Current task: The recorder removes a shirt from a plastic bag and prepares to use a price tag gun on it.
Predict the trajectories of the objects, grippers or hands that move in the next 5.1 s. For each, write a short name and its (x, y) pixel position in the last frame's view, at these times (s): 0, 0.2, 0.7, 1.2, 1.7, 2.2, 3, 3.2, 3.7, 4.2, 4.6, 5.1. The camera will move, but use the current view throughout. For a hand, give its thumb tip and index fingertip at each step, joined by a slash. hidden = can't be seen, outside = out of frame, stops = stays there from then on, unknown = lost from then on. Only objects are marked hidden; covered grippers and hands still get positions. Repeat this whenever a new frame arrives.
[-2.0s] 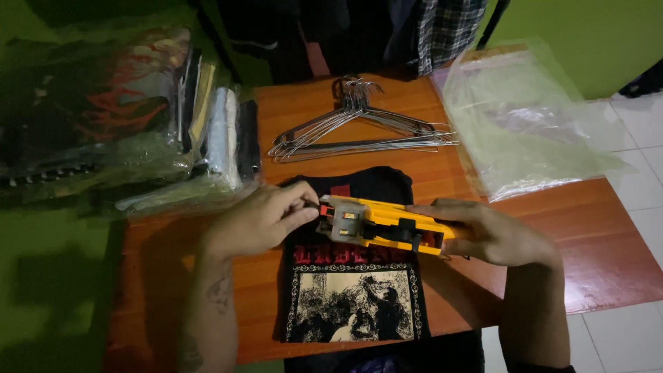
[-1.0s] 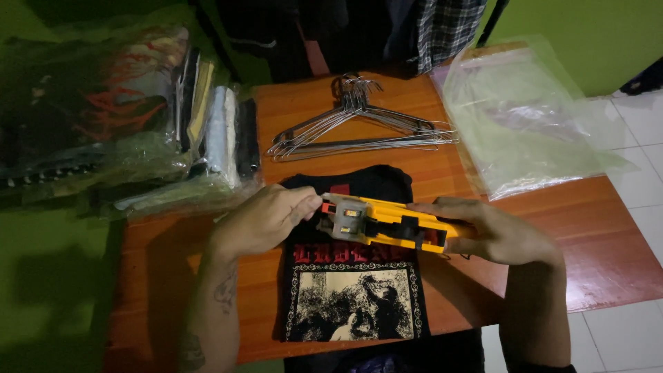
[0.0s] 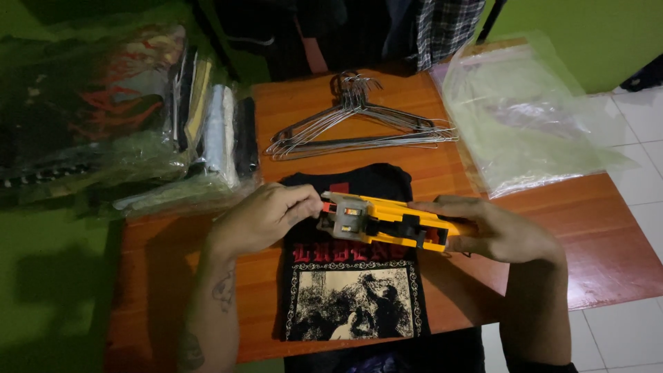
left hand: (317, 207)/(317, 214) (323, 209)/(316, 220) (316, 208)/(313, 222) (314, 208)/(311, 222) (317, 206)/(306, 222) (316, 217)/(311, 223) (311, 215)/(310, 222) (312, 218)/(310, 221) (320, 212)/(314, 223) (317, 212)/(315, 226) stops

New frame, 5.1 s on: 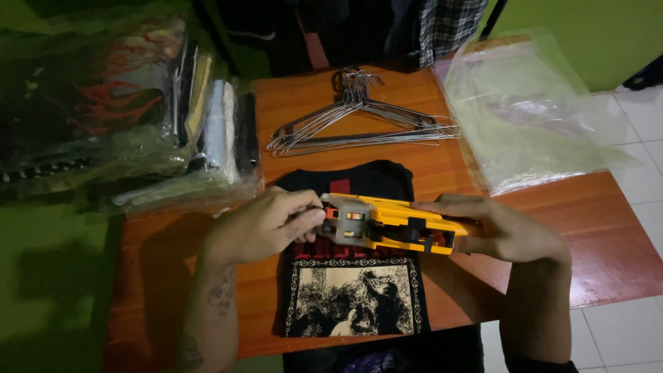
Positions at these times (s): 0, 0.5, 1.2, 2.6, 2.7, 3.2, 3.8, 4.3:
left hand: (320, 210)/(317, 226) (320, 202)/(312, 223) (322, 201)/(320, 211) (324, 201)/(323, 208) (323, 198)/(324, 208) (324, 198)/(319, 212) (322, 197)/(310, 220) (321, 197)/(311, 226)

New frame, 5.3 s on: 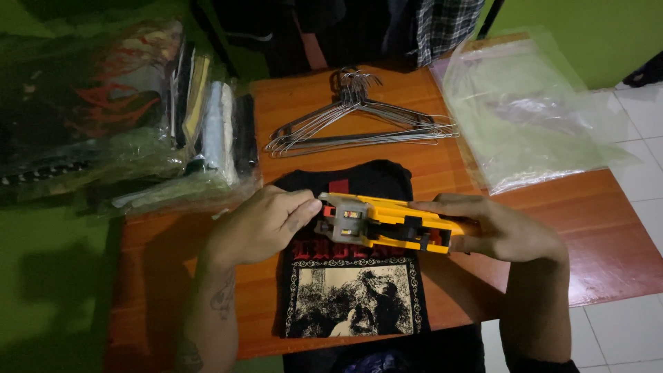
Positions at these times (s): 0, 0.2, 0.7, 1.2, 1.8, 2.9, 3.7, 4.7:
left hand: (318, 204)/(294, 225) (318, 202)/(295, 226) (314, 214)/(314, 214) (319, 207)/(303, 221) (314, 211)/(315, 210) (316, 206)/(294, 225) (315, 208)/(301, 223) (317, 210)/(314, 215)

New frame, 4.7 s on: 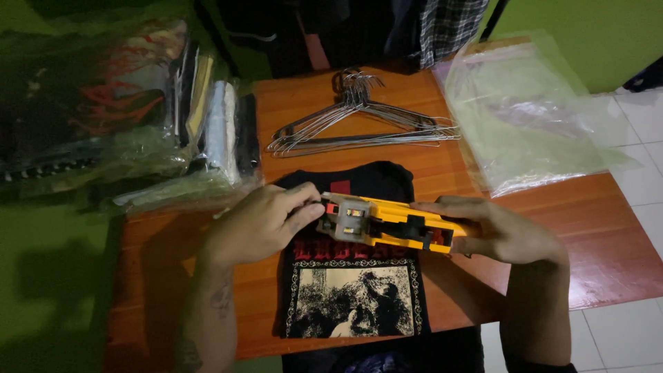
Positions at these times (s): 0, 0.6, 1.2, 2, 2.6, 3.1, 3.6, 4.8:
left hand: (319, 210)/(316, 215) (321, 207)/(301, 224) (319, 206)/(293, 229) (320, 211)/(301, 227) (322, 212)/(297, 228) (319, 208)/(291, 234) (314, 212)/(294, 237) (318, 216)/(312, 224)

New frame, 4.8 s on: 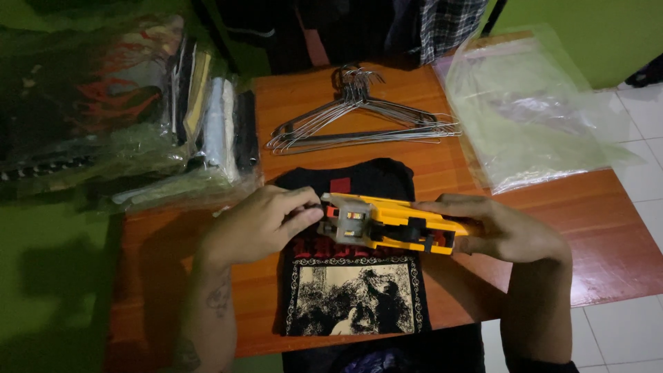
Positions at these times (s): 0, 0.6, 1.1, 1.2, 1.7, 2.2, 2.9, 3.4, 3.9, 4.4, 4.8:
left hand: (319, 212)/(312, 221) (319, 212)/(298, 228) (320, 205)/(294, 229) (319, 205)/(295, 230) (320, 211)/(316, 218) (321, 210)/(309, 222) (321, 213)/(306, 229) (319, 207)/(299, 227) (318, 207)/(304, 230) stops

